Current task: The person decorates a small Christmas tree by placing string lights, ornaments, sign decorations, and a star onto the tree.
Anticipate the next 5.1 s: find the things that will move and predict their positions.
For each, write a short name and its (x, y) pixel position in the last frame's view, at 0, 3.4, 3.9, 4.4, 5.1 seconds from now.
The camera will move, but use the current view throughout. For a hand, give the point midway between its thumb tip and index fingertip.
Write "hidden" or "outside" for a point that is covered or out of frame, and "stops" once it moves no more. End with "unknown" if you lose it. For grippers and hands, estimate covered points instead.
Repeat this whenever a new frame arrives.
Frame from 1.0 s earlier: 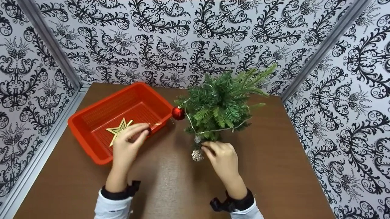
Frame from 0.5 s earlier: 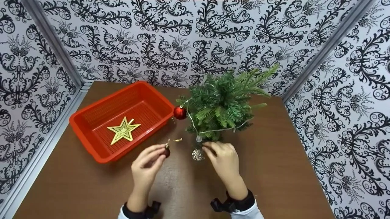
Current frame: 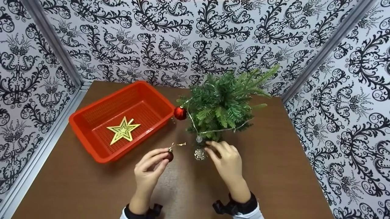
small dark red ball ornament: (169, 156) (176, 159) stops
left hand: (169, 160) (176, 162) stops

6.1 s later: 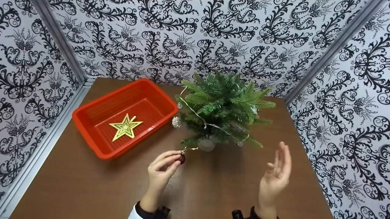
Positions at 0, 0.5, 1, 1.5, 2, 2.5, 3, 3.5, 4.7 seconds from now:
small dark red ball ornament: (181, 159) (187, 161) (191, 164) (193, 165) (194, 166) (195, 162) (198, 162) (208, 161) (220, 155)
left hand: (182, 162) (188, 163) (191, 166) (193, 167) (193, 167) (195, 163) (198, 162) (209, 161) (220, 157)
right hand: (278, 154) (226, 158) (203, 158) (202, 159) (206, 157) (207, 156) (214, 155) (225, 152) (231, 142)

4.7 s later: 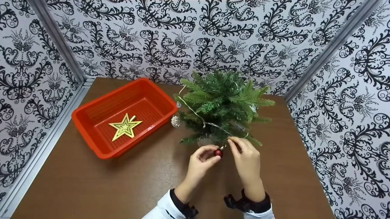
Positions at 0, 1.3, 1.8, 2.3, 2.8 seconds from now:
left hand: (219, 156) (213, 155) (213, 156) (213, 156) (208, 155)

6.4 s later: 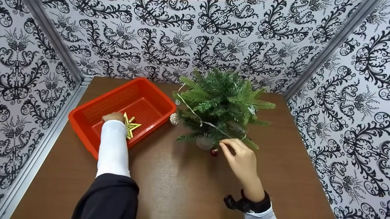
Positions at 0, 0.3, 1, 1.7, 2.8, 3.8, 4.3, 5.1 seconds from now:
gold star tree topper: hidden (128, 124) (132, 112) (138, 93) (181, 138) (201, 147) (200, 138) (207, 133)
right hand: (222, 145) (222, 145) (222, 145) (221, 144) (225, 145) (212, 150) (219, 146) (229, 140)

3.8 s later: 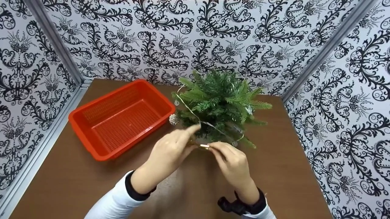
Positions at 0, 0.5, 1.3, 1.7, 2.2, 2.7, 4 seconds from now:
gold star tree topper: (200, 145) (198, 137) (205, 132) (224, 107) (239, 54) (235, 47) (231, 58)
left hand: (197, 138) (177, 133) (190, 131) (203, 103) (214, 55) (215, 44) (212, 50)
right hand: (210, 149) (217, 144) (227, 138) (252, 114) (259, 64) (246, 64) (239, 76)

